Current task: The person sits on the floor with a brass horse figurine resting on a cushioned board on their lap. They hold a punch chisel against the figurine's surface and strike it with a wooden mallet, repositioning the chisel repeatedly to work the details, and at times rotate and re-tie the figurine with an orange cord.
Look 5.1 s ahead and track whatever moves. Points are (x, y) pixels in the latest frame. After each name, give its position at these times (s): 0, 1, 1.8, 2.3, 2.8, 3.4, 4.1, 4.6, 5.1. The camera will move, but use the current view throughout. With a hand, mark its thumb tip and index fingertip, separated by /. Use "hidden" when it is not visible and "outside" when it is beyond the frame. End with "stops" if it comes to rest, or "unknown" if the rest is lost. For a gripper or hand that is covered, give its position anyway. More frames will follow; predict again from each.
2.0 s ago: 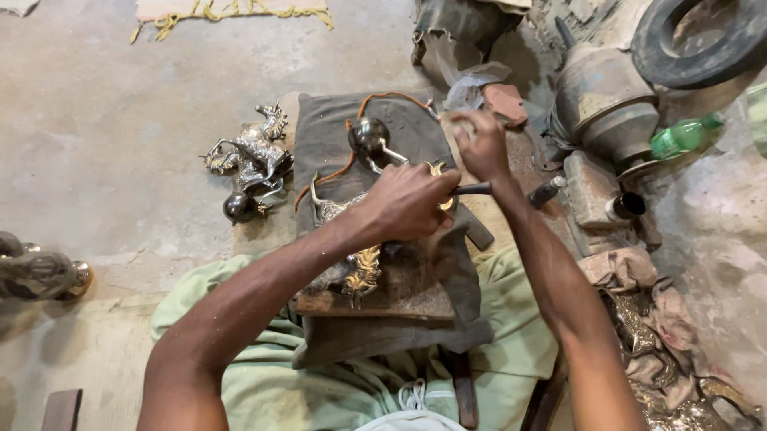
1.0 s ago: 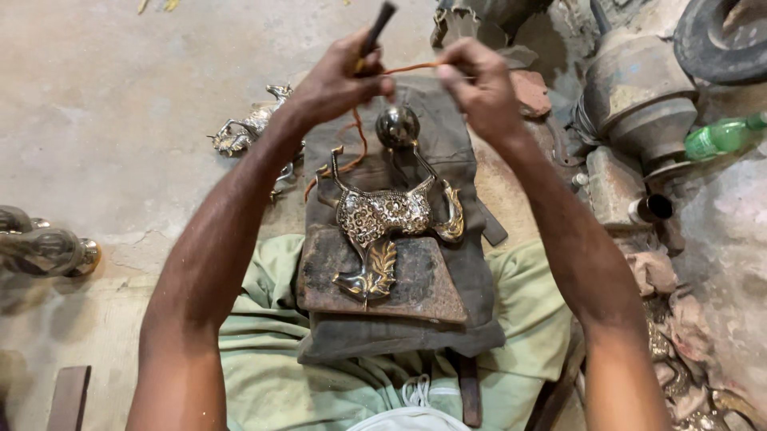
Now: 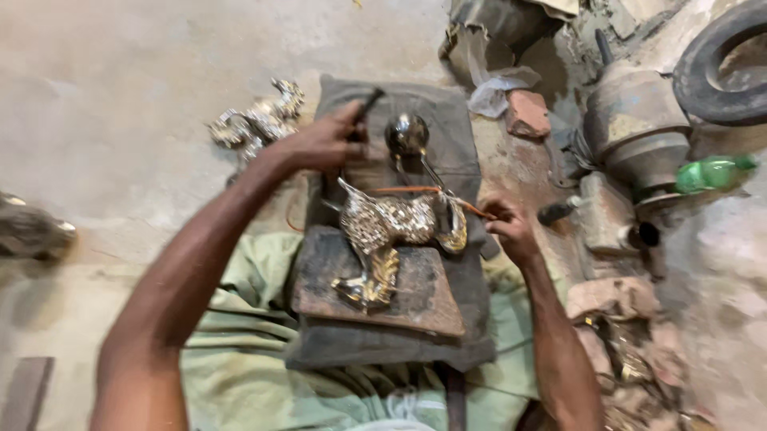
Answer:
dark metal punch chisel: (367, 105) (317, 135) (312, 136) (350, 110) (337, 113) (340, 111) (459, 242) (441, 261) (440, 274)
orange cord: (401, 189) (383, 181) (388, 180) (398, 179) (387, 181) (400, 181) (428, 189) stops
wooden stick mallet: (455, 401) (455, 401) (455, 401) (455, 401) (455, 401) (455, 401) (483, 411) (500, 370) (480, 379)
left hand: (367, 151)/(365, 131) (324, 170)/(314, 158) (294, 150)/(297, 152) (348, 145)/(356, 120) (352, 149)/(332, 136) (348, 145)/(332, 138) (426, 248)/(451, 239) (427, 259)/(441, 254) (421, 265)/(440, 260)
right hand: (480, 222)/(480, 211) (448, 183)/(448, 178) (460, 237)/(460, 223) (451, 200)/(440, 192) (441, 197)/(435, 195) (421, 218)/(420, 209) (482, 355)/(483, 343) (452, 405)/(495, 371) (438, 414)/(452, 396)

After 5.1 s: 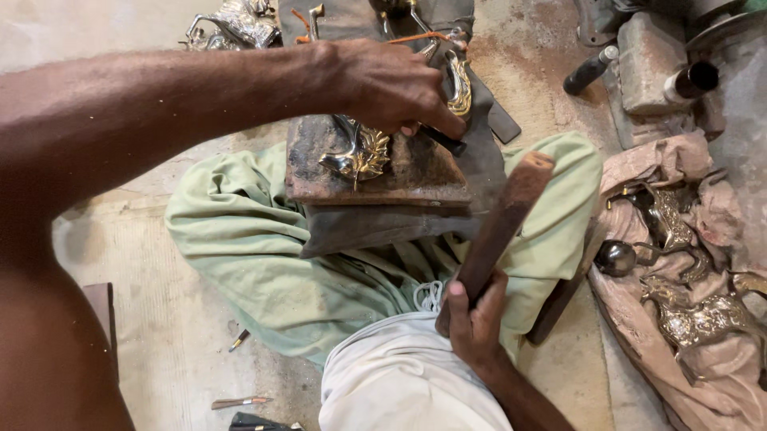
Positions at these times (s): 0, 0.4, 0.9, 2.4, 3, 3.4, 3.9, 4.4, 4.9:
dark metal punch chisel: (441, 140) (443, 137) (441, 132) (437, 108) (432, 97) (430, 93) (432, 83) (424, 73) (409, 64)
wooden stick mallet: (494, 243) (501, 251) (475, 235) (552, 206) (527, 196) (512, 173) (568, 143) (568, 109) (514, 91)
left hand: (419, 134)/(440, 123) (426, 134)/(437, 120) (425, 133)/(439, 117) (424, 109)/(444, 98) (417, 107)/(438, 87) (414, 106)/(436, 84) (410, 103)/(434, 73) (402, 92)/(428, 58) (394, 91)/(415, 49)
right hand: (456, 287)/(471, 271) (464, 294)/(480, 272) (446, 284)/(465, 262) (497, 249)/(512, 233) (503, 238)/(517, 227) (499, 230)/(512, 214) (539, 197)/(553, 182) (538, 185)/(543, 166) (539, 165)/(548, 148)

